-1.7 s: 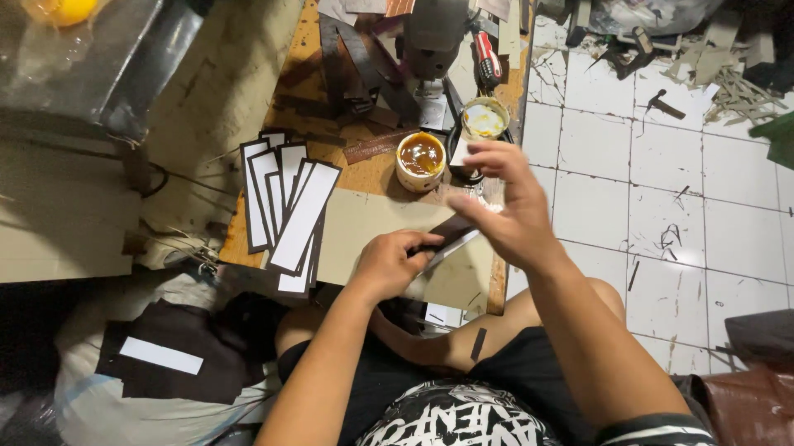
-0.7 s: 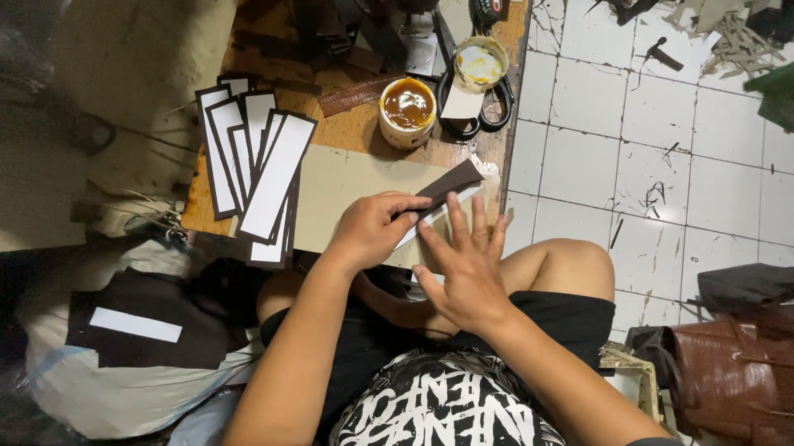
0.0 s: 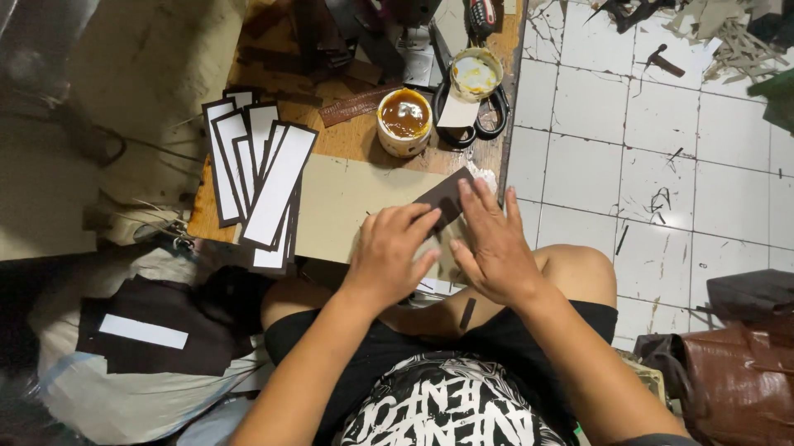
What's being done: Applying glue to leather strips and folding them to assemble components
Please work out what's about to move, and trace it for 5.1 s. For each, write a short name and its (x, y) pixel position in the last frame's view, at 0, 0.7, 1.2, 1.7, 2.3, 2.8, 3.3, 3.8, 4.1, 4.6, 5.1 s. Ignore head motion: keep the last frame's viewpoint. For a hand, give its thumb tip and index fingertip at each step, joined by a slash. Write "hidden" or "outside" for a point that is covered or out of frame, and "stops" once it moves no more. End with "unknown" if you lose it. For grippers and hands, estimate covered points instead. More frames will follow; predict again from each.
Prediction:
dark brown leather strip with white backing: (428, 211) (417, 220) (425, 216) (424, 216) (425, 219) (421, 224) (421, 222) (420, 222) (407, 240) (401, 250) (403, 253)
left hand: (435, 256)/(438, 213) (426, 319)/(407, 258) (420, 312)/(410, 259) (429, 300)/(412, 253) (481, 275)/(456, 205) (394, 274)/(375, 233) (383, 247)/(367, 235) (376, 243)/(365, 245) (378, 275)/(363, 248) (369, 283)/(355, 264) (363, 283)/(353, 263)
right hand: (449, 243)/(458, 188) (405, 244)/(445, 171) (466, 194)/(521, 146) (478, 182)/(524, 141) (495, 175)/(524, 140) (459, 260)/(502, 186) (458, 259)/(501, 185) (458, 259)/(499, 185) (459, 261)/(500, 188) (445, 210)/(476, 158) (452, 234)/(465, 177)

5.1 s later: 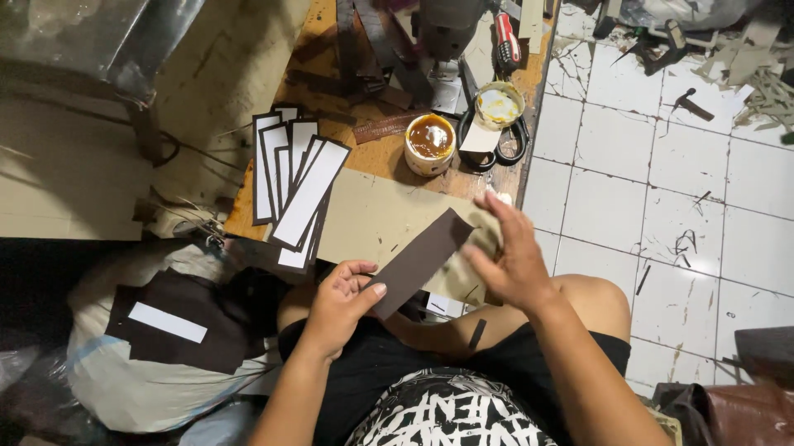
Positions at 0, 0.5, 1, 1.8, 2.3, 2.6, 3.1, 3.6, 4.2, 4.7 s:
dark brown leather strip with white backing: (419, 263) (396, 288) (391, 291) (130, 348) (148, 319) stops
dark brown leather strip with white backing: (310, 193) (310, 193) (310, 193) (310, 193) (310, 193) (310, 193) (306, 189) (305, 186) (301, 192) (423, 239)
left hand: (380, 286)/(372, 267) (402, 298)/(392, 274) (346, 259)/(346, 249) (127, 378)/(105, 390) (212, 344)/(209, 347) (198, 306)/(233, 309) (294, 235)/(272, 218) (280, 229)/(276, 216) (292, 224)/(277, 206) (412, 288)/(404, 254)
right hand: (467, 246)/(483, 192) (419, 305)/(423, 230) (426, 308)/(424, 245) (460, 256)/(473, 220) (454, 264)/(464, 232) (441, 276)/(450, 237) (492, 285)/(498, 252) (503, 285)/(509, 244) (512, 282)/(523, 241) (538, 271)/(534, 240)

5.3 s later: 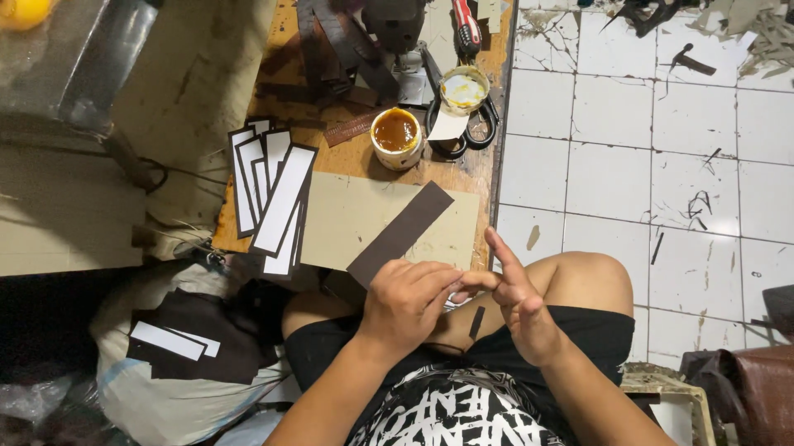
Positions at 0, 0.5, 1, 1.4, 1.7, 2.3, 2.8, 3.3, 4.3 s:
left hand: (461, 284)/(459, 279) (445, 294)/(431, 297) (399, 276)/(389, 286) (426, 294)/(415, 303) (415, 283)/(411, 302) (437, 285)/(441, 286) (455, 300)/(431, 319) (401, 247)/(403, 242) (382, 284)/(400, 251)
right hand: (549, 305)/(492, 235) (534, 300)/(475, 239) (572, 271)/(478, 230) (572, 268)/(483, 227) (579, 267)/(492, 225) (584, 264)/(509, 219) (574, 266)/(509, 220) (542, 267)/(507, 220) (516, 255)/(491, 225)

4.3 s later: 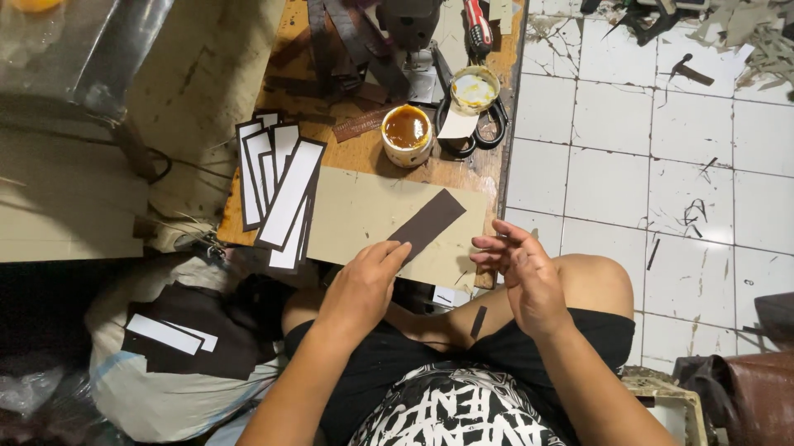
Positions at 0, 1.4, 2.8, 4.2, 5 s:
dark brown leather strip with white backing: (413, 237) (446, 268) (427, 220) (418, 216) (421, 216)
left hand: (387, 280)/(407, 247) (428, 267)/(431, 251) (409, 245)/(412, 230) (408, 239)/(428, 216) (413, 235)/(429, 210)
right hand: (524, 252)/(499, 223) (463, 267)/(470, 222) (427, 232)/(419, 194) (450, 164)/(462, 131) (438, 239)/(451, 202)

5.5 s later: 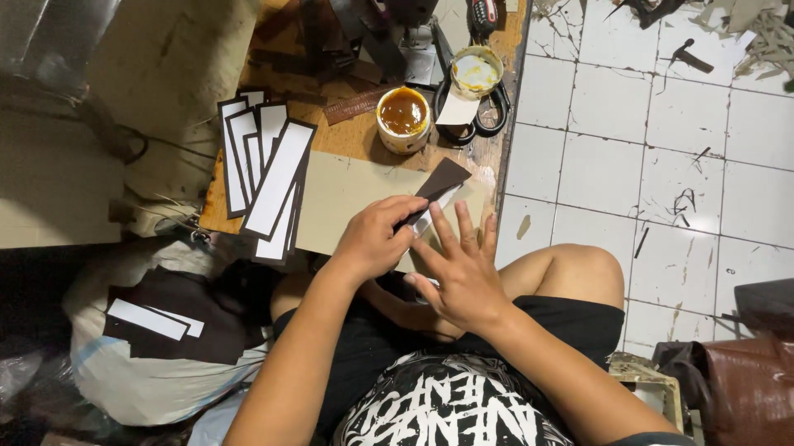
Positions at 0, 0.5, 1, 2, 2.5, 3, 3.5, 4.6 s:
dark brown leather strip with white backing: (419, 204) (419, 205) (418, 213) (417, 220) (421, 221) (418, 238) (405, 279) (422, 291)
left hand: (407, 229)/(427, 203) (407, 232)/(426, 206) (420, 241)/(426, 205) (422, 308)/(408, 256) (392, 279)/(401, 259) (353, 257)/(363, 247) (378, 302)/(373, 254) (401, 303)/(399, 264)
right hand: (407, 277)/(409, 237) (397, 286)/(401, 250) (464, 216)/(470, 173) (429, 211)/(468, 148) (479, 175)/(499, 139) (459, 228)/(463, 167) (454, 266)/(448, 204) (455, 255)/(453, 195)

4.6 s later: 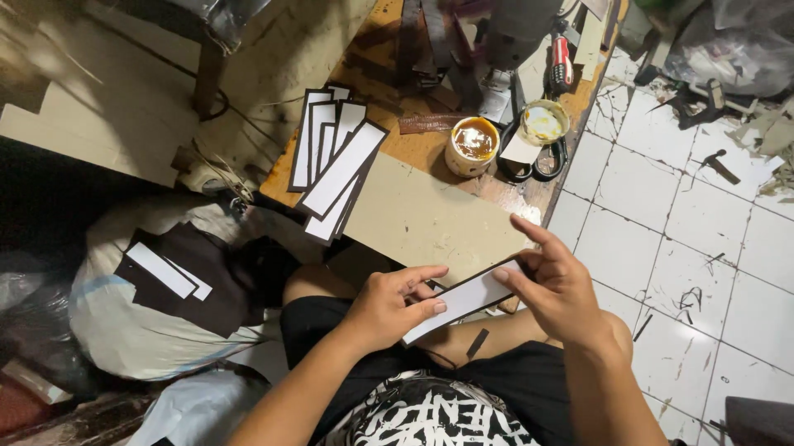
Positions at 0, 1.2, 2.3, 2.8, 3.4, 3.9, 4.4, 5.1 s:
dark brown leather strip with white backing: (459, 301) (465, 281) (258, 267) (176, 255) stops
left hand: (439, 306)/(446, 270) (402, 298)/(404, 294) (246, 299)/(245, 289) (226, 287)/(220, 287) (353, 280)/(364, 297) (448, 277)/(448, 276) (448, 273)/(444, 272) (442, 273)/(445, 251)
right hand: (502, 273)/(514, 219) (506, 254)/(528, 203) (454, 243)/(471, 209) (457, 259)/(467, 236) (486, 266)/(450, 236) (521, 283)/(481, 244) (531, 283)/(489, 247) (560, 278)/(505, 236)

